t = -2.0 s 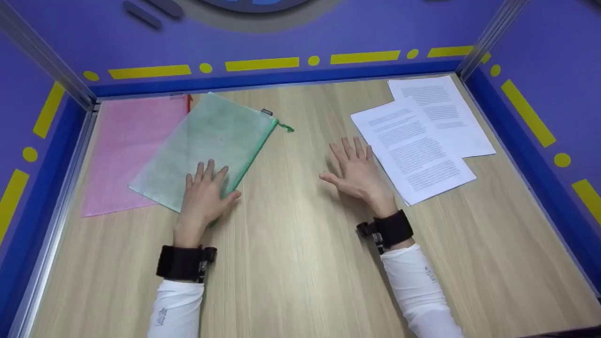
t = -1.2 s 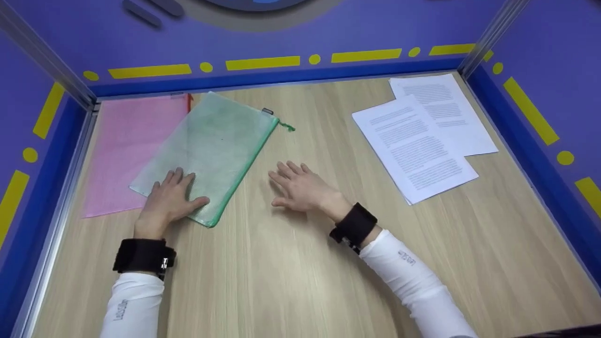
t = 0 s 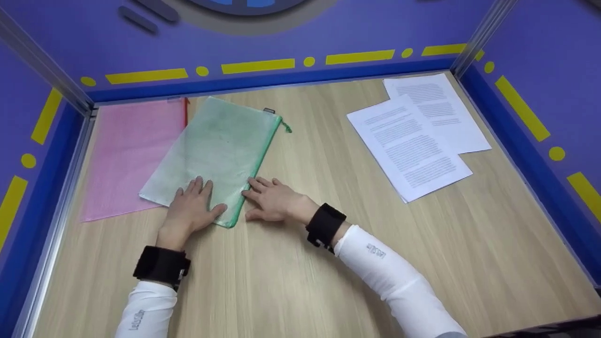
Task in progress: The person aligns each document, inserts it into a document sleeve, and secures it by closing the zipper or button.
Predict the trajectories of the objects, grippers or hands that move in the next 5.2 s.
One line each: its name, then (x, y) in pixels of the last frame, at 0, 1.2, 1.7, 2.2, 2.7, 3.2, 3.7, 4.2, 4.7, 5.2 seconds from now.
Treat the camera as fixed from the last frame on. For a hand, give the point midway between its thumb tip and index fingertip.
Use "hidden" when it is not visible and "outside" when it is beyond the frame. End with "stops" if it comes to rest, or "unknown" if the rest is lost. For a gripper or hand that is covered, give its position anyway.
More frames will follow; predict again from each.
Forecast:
green mesh zipper document sleeve: (213, 158) (248, 153) (252, 150) (262, 147) (268, 156) (273, 157) (272, 157) (278, 160) stops
left hand: (221, 196) (227, 187) (239, 187) (264, 194) (284, 204) (256, 178) (267, 190) (278, 196) (263, 180) (243, 177)
right hand: (249, 206) (275, 202) (285, 192) (308, 176) (319, 166) (301, 196) (313, 185) (326, 180) (328, 175) (343, 148)

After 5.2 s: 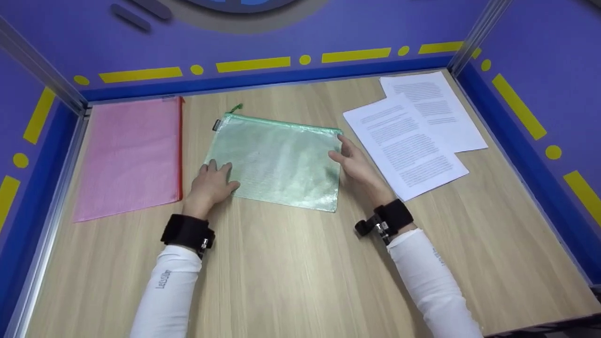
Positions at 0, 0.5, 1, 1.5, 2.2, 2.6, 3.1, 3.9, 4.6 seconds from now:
green mesh zipper document sleeve: (274, 161) (275, 160) (279, 163) (282, 167) (279, 168) (278, 170) stops
left hand: (237, 176) (238, 176) (243, 180) (240, 186) (222, 170) (226, 166) (223, 163) (225, 170) (227, 176)
right hand: (338, 147) (351, 145) (329, 159) (333, 165) (330, 168) stops

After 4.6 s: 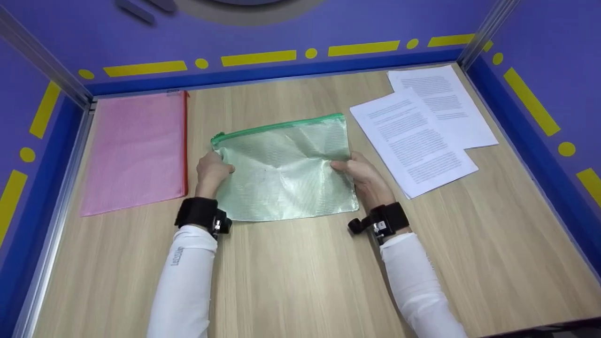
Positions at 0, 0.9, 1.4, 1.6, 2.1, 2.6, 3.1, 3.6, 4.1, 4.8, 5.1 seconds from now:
green mesh zipper document sleeve: (285, 170) (294, 169) (296, 168) (296, 167) (295, 173) (296, 170) (284, 153) (291, 156) (311, 164) stops
left hand: (233, 172) (240, 155) (242, 152) (233, 148) (232, 142) (242, 138) (233, 130) (266, 143) (288, 158) (290, 167) (290, 169)
right hand: (332, 166) (348, 141) (354, 138) (355, 137) (353, 139) (354, 136) (354, 128) (320, 148) (305, 157) (289, 188) (290, 184)

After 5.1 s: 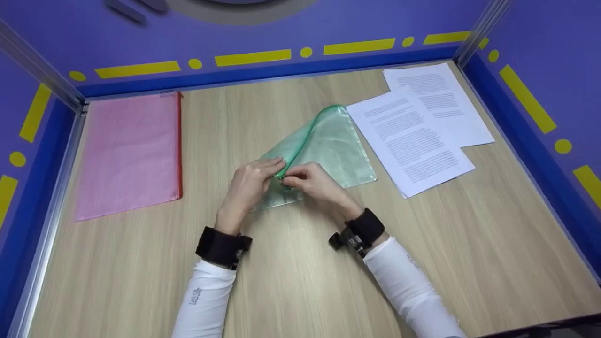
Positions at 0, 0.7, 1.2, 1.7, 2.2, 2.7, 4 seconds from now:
green mesh zipper document sleeve: (309, 163) (304, 166) (301, 170) (295, 180) (286, 186) (279, 183) (276, 183)
left hand: (285, 170) (281, 167) (276, 164) (262, 161) (239, 156) (216, 155) (212, 156)
right hand: (285, 185) (289, 171) (301, 158) (315, 151) (327, 145) (342, 141) (357, 136)

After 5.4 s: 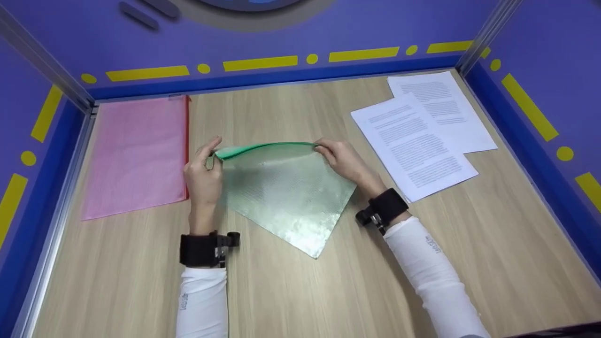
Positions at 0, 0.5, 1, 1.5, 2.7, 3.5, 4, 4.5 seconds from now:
green mesh zipper document sleeve: (285, 188) (281, 168) (288, 143) (286, 155) (285, 156) (275, 152) stops
left hand: (224, 150) (227, 152) (258, 162) (253, 168) (276, 188) (271, 201) stops
right hand: (317, 152) (332, 144) (338, 151) (332, 161) (333, 185) (325, 189) (346, 171) (385, 166)

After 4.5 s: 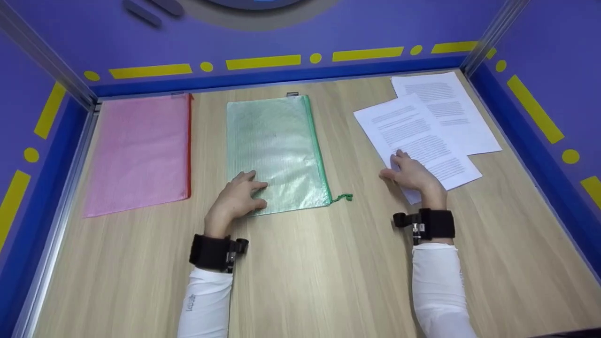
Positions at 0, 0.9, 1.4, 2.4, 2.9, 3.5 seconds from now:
printed white paper document: (417, 146) (377, 142) (374, 143) (363, 141) stops
left hand: (270, 197) (274, 189) (325, 180) (355, 191) stops
right hand: (388, 167) (366, 155) (399, 157) (402, 144) (409, 139) (388, 152)

